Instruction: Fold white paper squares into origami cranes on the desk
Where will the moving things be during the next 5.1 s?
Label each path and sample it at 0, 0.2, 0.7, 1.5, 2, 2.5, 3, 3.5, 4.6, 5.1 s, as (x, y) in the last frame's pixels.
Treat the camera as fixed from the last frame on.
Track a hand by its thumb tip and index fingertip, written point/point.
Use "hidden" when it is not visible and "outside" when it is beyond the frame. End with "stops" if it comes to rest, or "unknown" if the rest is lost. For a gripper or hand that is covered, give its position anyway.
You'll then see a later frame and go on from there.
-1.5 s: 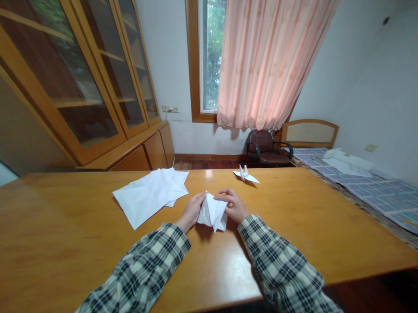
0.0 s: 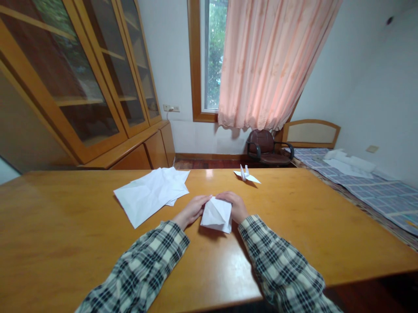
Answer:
partly folded white paper square: (217, 215) (217, 213) (215, 208) (215, 210) (215, 208) (214, 214) (215, 215) (217, 207) (217, 196) (215, 195)
left hand: (214, 198)/(213, 202) (213, 197)/(213, 201) (207, 192)/(207, 198) (210, 194)/(211, 199) (214, 198)/(214, 197) (215, 201)/(215, 201) (212, 197)/(212, 205) (212, 196)/(213, 203) (206, 192)/(208, 197) (204, 192)/(205, 195)
right hand: (219, 203)/(216, 200) (222, 202)/(216, 197) (223, 193)/(221, 189) (222, 194)/(223, 203) (223, 193)/(223, 202) (219, 199)/(219, 202) (218, 200)/(219, 203) (223, 194)/(223, 198) (229, 189)/(228, 194) (227, 190)/(227, 194)

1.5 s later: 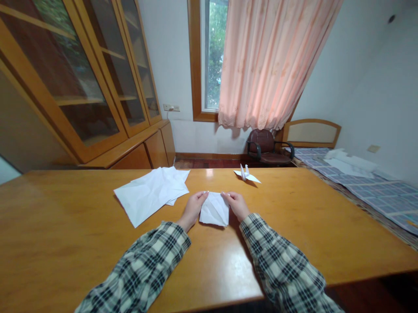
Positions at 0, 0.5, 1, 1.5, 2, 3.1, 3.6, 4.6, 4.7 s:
partly folded white paper square: (215, 209) (216, 207) (215, 213) (216, 214) (218, 206) (217, 196) (215, 194) (212, 193) (212, 193)
left hand: (210, 194)/(211, 198) (214, 197)/(215, 197) (215, 200)/(215, 200) (212, 196)/(212, 205) (212, 195)/(213, 202) (206, 192)/(208, 196) (205, 191)/(206, 195) (214, 198)/(214, 191) (214, 198)/(213, 191)
right hand: (222, 193)/(224, 203) (223, 193)/(223, 201) (220, 198)/(219, 201) (219, 199)/(220, 202) (223, 194)/(223, 197) (230, 188)/(229, 193) (228, 190)/(227, 194) (226, 190)/(226, 192) (226, 190)/(225, 191)

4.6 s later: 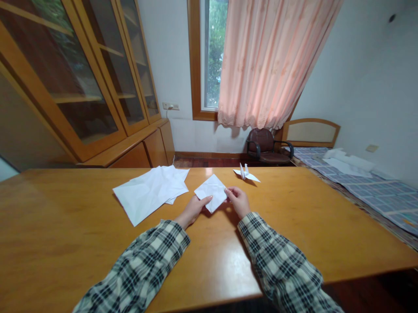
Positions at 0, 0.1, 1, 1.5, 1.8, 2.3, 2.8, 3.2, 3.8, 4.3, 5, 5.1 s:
left hand: (213, 197)/(213, 190) (213, 196)/(212, 189) (209, 194)/(208, 188) (210, 194)/(210, 188) (210, 194)/(210, 188) (212, 196)/(213, 191) (213, 197)/(214, 193) (210, 193)/(211, 191) (209, 195)/(211, 192) (205, 190)/(207, 190) stops
right hand: (225, 189)/(225, 191) (225, 189)/(225, 189) (222, 196)/(220, 189) (221, 195)/(220, 190) (218, 200)/(218, 191) (218, 198)/(219, 193) (220, 197)/(221, 197) (222, 195)/(219, 193) (222, 195)/(221, 196) (224, 192)/(223, 195) (228, 189)/(227, 192) (228, 188)/(228, 193)

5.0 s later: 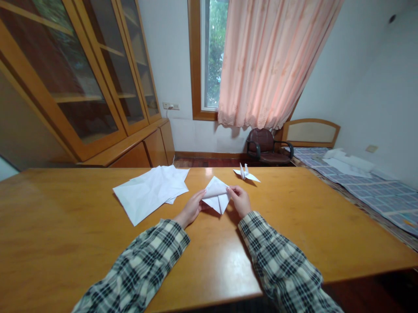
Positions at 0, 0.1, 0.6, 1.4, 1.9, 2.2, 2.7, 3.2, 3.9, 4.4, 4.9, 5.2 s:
left hand: (207, 192)/(210, 191) (207, 192)/(211, 191) (213, 195)/(212, 188) (212, 194)/(212, 190) (213, 195)/(214, 190) (213, 195)/(213, 190) (212, 194)/(213, 190) (211, 195)/(212, 190) (213, 197)/(212, 193) (213, 197)/(212, 193) (211, 196)/(209, 188) (205, 198)/(205, 186)
right hand: (228, 188)/(227, 192) (228, 188)/(228, 192) (228, 188)/(229, 193) (228, 188)/(230, 193) (229, 188)/(230, 192) (229, 188)/(232, 192) (230, 187)/(233, 189) (222, 193)/(226, 187) (220, 195)/(225, 197) (218, 196)/(224, 196) (225, 193)/(224, 186) (227, 194)/(223, 193)

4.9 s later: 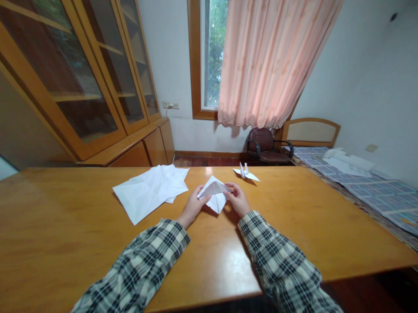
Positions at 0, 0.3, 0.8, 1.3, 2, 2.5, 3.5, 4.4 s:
left hand: (211, 195)/(208, 187) (204, 197)/(205, 185) (203, 192)/(204, 184) (204, 192)/(205, 184) (204, 191)/(204, 185) (204, 193)/(204, 187) (214, 199)/(214, 188) (198, 186)/(206, 187)
right hand: (225, 192)/(224, 186) (226, 193)/(223, 193) (227, 193)/(222, 193) (227, 189)/(225, 189) (227, 190)/(224, 189) (227, 193)/(221, 194) (222, 193)/(223, 193) (229, 185)/(224, 192)

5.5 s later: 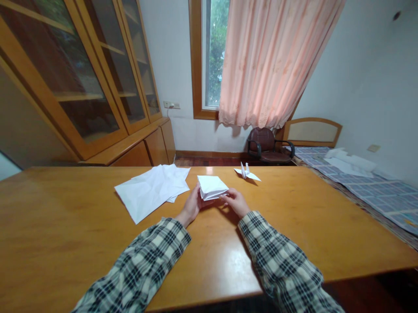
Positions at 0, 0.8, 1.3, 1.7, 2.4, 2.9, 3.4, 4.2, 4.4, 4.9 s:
partly folded white paper square: (212, 188) (214, 190) (213, 191) (215, 198) stops
left hand: (200, 183)/(208, 184) (210, 193)/(210, 191) (209, 191)/(207, 185) (208, 196)/(210, 184) (212, 205)/(216, 197) (214, 206)/(216, 197) stops
right hand: (220, 197)/(221, 198) (226, 189)/(224, 194) (223, 191)/(224, 197) (224, 195)/(228, 202) (229, 200)/(224, 198) (223, 197)/(221, 192) (220, 202)/(219, 197) (219, 203)/(219, 199) (222, 201)/(222, 198) (223, 200)/(223, 197)

